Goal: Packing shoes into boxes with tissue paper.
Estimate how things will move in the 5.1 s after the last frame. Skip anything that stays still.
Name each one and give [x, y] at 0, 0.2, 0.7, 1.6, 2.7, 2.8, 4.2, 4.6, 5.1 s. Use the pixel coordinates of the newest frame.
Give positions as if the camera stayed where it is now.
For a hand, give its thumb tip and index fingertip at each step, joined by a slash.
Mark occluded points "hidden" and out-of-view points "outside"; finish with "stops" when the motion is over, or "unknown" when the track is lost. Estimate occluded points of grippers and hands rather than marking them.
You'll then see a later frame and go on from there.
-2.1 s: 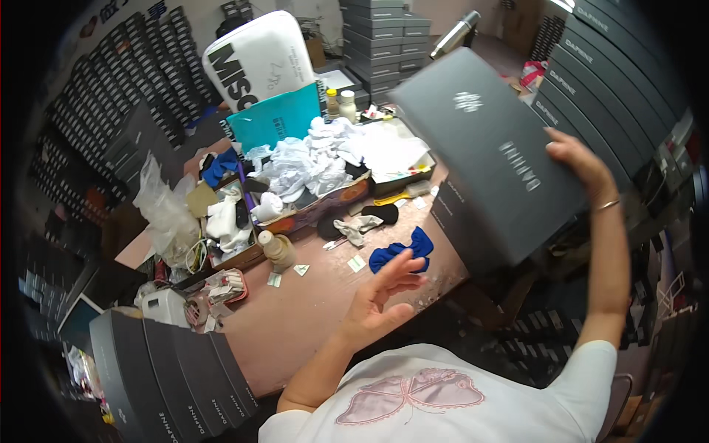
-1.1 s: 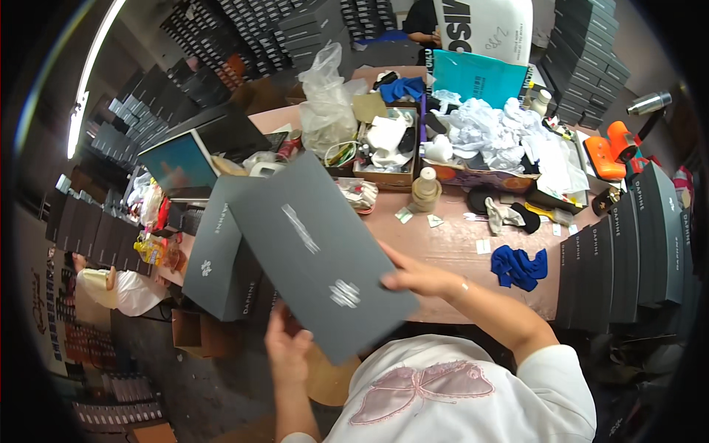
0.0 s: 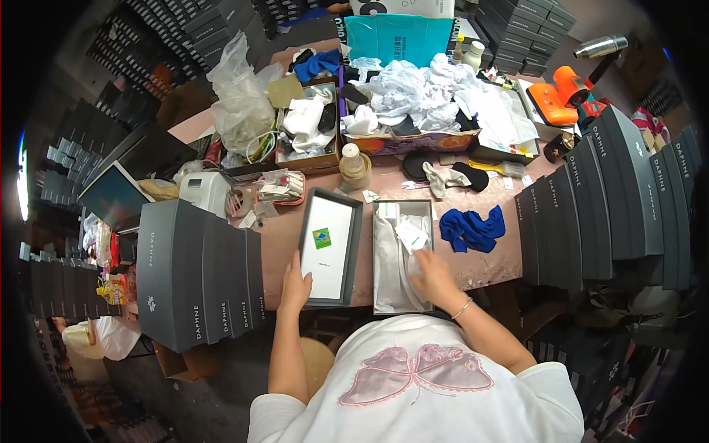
white tissue shoe bag: [399, 264] [399, 264] [402, 258] [400, 251] [402, 272] [402, 269] [395, 261] [369, 234] [308, 235]
rose-gold heeled sandal: hidden hidden hidden [403, 257] [407, 274] [408, 272] [402, 266] [406, 253] [417, 263]
left hand: [315, 274]/[300, 249] [370, 272]/[362, 252] [396, 280]/[399, 265] [369, 277]/[391, 268] [330, 275]/[379, 259] [325, 279]/[378, 259] [334, 238]/[361, 229] [266, 175]/[284, 176] [181, 234]/[193, 229]
right hand: [409, 279]/[413, 255] [415, 251]/[415, 228] [411, 263]/[416, 236] [415, 283]/[420, 240] [437, 243]/[433, 248] [438, 240]/[431, 245] [401, 296]/[402, 267] [424, 300]/[418, 272] [441, 297]/[440, 272]

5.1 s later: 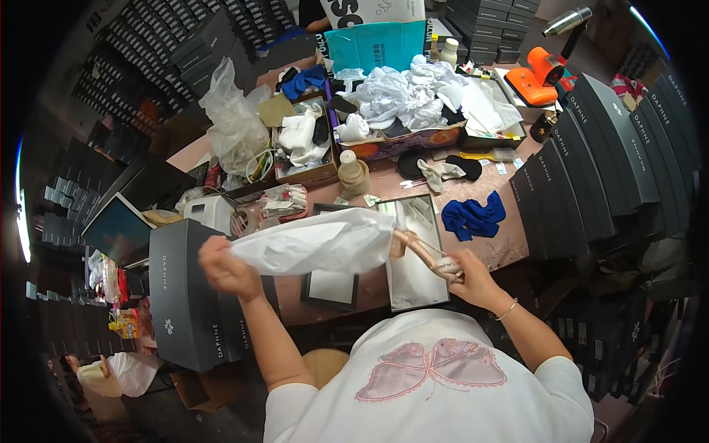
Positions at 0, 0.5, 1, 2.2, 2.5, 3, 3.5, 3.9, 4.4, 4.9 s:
white tissue shoe bag: [316, 244] [330, 242] stops
rose-gold heeled sandal: [425, 254] [387, 242] [396, 284] [405, 278] [412, 284] [414, 282] [406, 271] [397, 276] [399, 275] [395, 244]
left hand: [194, 251]/[206, 246] [365, 262]/[367, 247] [383, 269]/[393, 263] [393, 264]/[404, 262] [402, 267]/[413, 267] [405, 265]/[416, 263] [391, 259]/[407, 261] [382, 260]/[401, 264] [389, 261]/[401, 261] [397, 253]/[388, 232]
right hand: [454, 283]/[449, 259] [412, 281]/[410, 250] [419, 308]/[405, 282] [434, 306]/[430, 291] [441, 312]/[434, 300] [429, 308]/[425, 297] [432, 305]/[429, 285] [431, 303]/[427, 289] [429, 303]/[425, 294] [408, 290]/[402, 253]

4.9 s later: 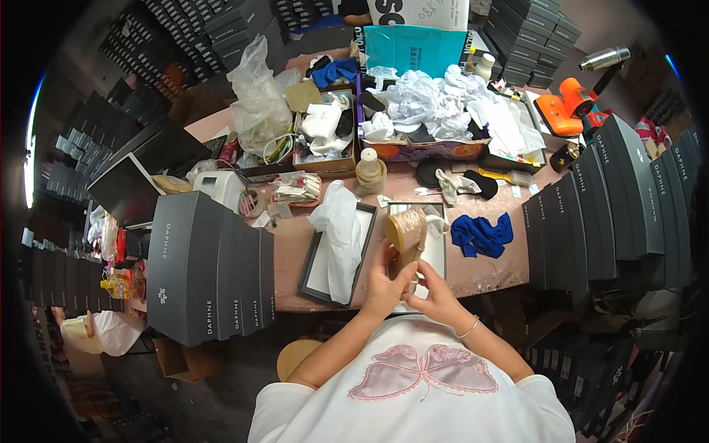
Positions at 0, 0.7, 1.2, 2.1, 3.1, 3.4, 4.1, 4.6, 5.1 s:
rose-gold heeled sandal: [405, 249] [371, 279] [399, 271] [417, 238] [339, 248] stops
white tissue shoe bag: [414, 235] [414, 235] [414, 235] [414, 235] [414, 235] [405, 255] [398, 256] [391, 267] [404, 277]
rose-gold heeled sandal: hidden hidden hidden hidden hidden hidden [392, 263] [391, 266] [403, 276]
blue cloth: [481, 235] [481, 235] [481, 235] [422, 288] [493, 235] stops
left hand: [405, 259]/[400, 237] [373, 262]/[384, 256] [382, 256]/[401, 249] [384, 239]/[389, 227] [338, 243]/[333, 243] [382, 283]/[370, 265] [360, 280]/[365, 266] [338, 275]/[356, 262] [335, 274]/[360, 264]
right hand: [409, 297]/[410, 259] [400, 292]/[382, 269] [420, 278]/[413, 267] [421, 291]/[423, 277] [398, 289]/[400, 269] [400, 276]/[406, 270] [388, 272]/[391, 268] [441, 261]/[436, 254] [449, 265]/[448, 251]

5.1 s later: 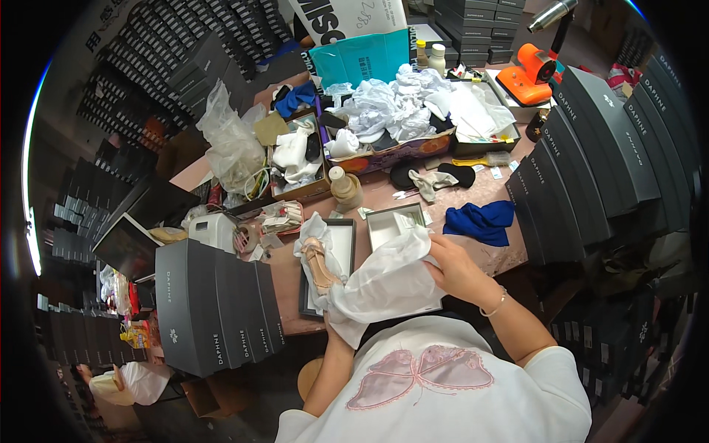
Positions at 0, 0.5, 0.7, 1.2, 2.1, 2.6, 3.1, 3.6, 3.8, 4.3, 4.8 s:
white tissue shoe bag: [384, 284] [390, 306] [405, 296] [363, 237] [397, 241] stops
rose-gold heeled sandal: [388, 282] [401, 302] [424, 293] [484, 219] [407, 286] [400, 285] [393, 283] [404, 295] [402, 293] [405, 268] [396, 273]
left hand: [327, 291]/[350, 278] [347, 297]/[359, 288] [345, 280]/[360, 274] [340, 264]/[347, 265] [402, 269]/[426, 271] [386, 262]/[413, 258] [380, 260]/[409, 256] [397, 274]/[423, 272] [393, 269]/[419, 269] [377, 254]/[393, 246] [373, 258]/[389, 247]
right hand: [426, 264]/[421, 250] [437, 294]/[431, 285] [452, 287]/[445, 277] [521, 236]/[515, 231] [404, 333]/[395, 310] [415, 311]/[414, 279] [419, 311]/[413, 298] [422, 323]/[422, 316] [421, 322]/[421, 307] [445, 286]/[424, 265] [437, 289]/[418, 278]

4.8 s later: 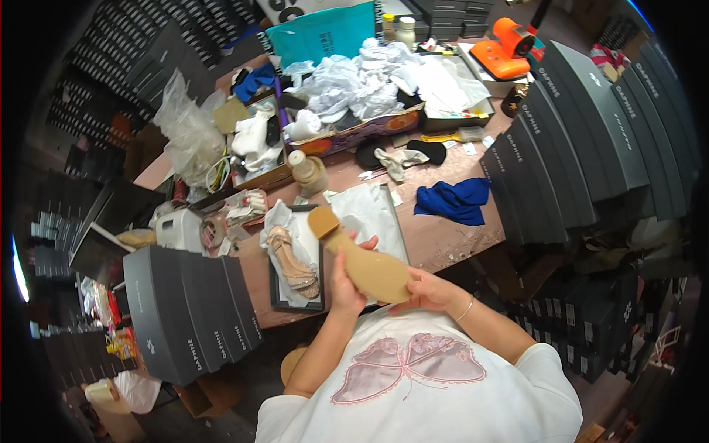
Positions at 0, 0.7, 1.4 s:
rose-gold heeled sandal: [363, 262] [370, 281] [381, 288]
blue cloth: [453, 200] [429, 236] [381, 279]
left hand: [338, 248]/[355, 234] [349, 272]/[364, 262] [357, 275]/[377, 269]
right hand: [408, 278]/[387, 265] [433, 244]/[428, 223] [378, 293]/[379, 282]

